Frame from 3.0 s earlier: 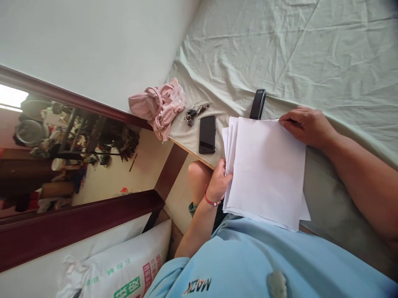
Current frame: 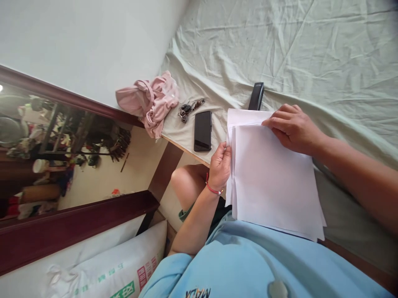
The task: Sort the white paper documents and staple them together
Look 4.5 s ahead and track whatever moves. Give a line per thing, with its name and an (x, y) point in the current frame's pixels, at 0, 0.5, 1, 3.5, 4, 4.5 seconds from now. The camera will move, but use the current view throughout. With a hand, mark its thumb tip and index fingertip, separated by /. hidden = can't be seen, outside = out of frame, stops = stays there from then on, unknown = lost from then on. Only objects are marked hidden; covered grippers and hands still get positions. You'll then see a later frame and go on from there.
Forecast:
stack of white paper sheets: (274, 175) (276, 172) (276, 175) (275, 171) (273, 165) (270, 164)
left hand: (230, 146)/(234, 145) (238, 148)/(237, 152) (237, 152)/(234, 162) (242, 153)/(239, 167) (238, 152)/(233, 163) (237, 153)/(233, 163)
right hand: (270, 125)/(259, 129) (267, 122)/(260, 128) (266, 126)/(259, 130) (265, 116)/(265, 115) unknown

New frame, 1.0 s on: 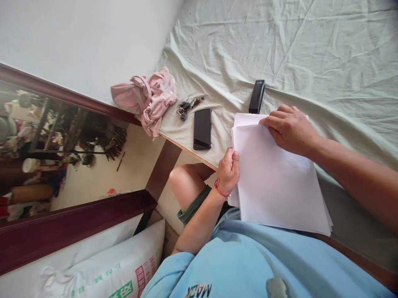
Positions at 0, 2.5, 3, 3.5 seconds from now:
stack of white paper sheets: (277, 174) (276, 169) (274, 163) (271, 162)
right hand: (267, 125)/(260, 129) (266, 115)/(266, 113) unknown

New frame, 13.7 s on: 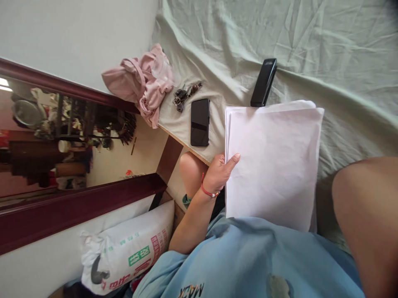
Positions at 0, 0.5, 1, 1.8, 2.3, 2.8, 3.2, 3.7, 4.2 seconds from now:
stack of white paper sheets: (272, 166) (261, 174) (268, 191) (263, 188) (257, 179) stops
left hand: (244, 153)/(246, 154) (230, 164)/(239, 158) (230, 184)/(246, 181) (232, 154)/(239, 152) (223, 147)/(231, 146) (210, 145)/(222, 150) (208, 144)/(216, 157) (218, 149)/(224, 141) (219, 147)/(229, 149)

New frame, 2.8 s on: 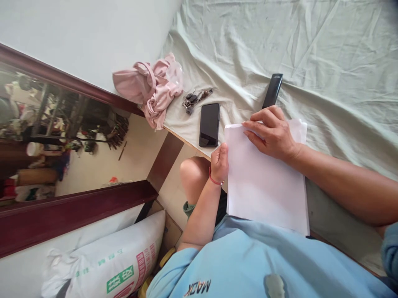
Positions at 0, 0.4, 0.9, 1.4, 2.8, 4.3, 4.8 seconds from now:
left hand: (223, 144)/(231, 150) (222, 143)/(226, 156) (232, 147)/(234, 142) (232, 146)/(239, 149) (231, 146)/(227, 160) (236, 144)/(239, 145) (236, 144)/(240, 148)
right hand: (246, 131)/(243, 127) (243, 132)/(249, 131) (251, 124)/(247, 125) (250, 124)/(245, 123) (247, 127)/(246, 124) (247, 127)/(243, 127) (245, 130)/(241, 128)

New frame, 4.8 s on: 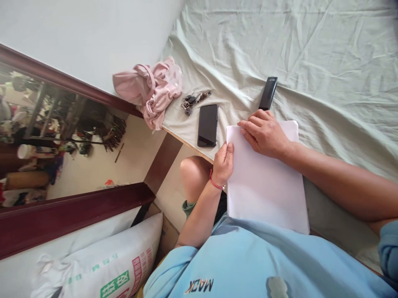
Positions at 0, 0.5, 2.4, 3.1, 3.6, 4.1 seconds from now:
stack of white paper sheets: (266, 176) (268, 178) (266, 172) (263, 173) (263, 173) (256, 170)
black stapler: (268, 94) (268, 94) (253, 105) (251, 103) (243, 100) hidden
left hand: (233, 143)/(238, 147) (245, 135)/(246, 143) (233, 148)/(231, 161) (231, 150)/(229, 162) (230, 151)/(227, 164) (224, 152)/(222, 163)
right hand: (242, 130)/(239, 128) (263, 124)/(265, 130) (238, 91)/(238, 99) (231, 98)/(244, 90) (241, 88)/(235, 85) unknown

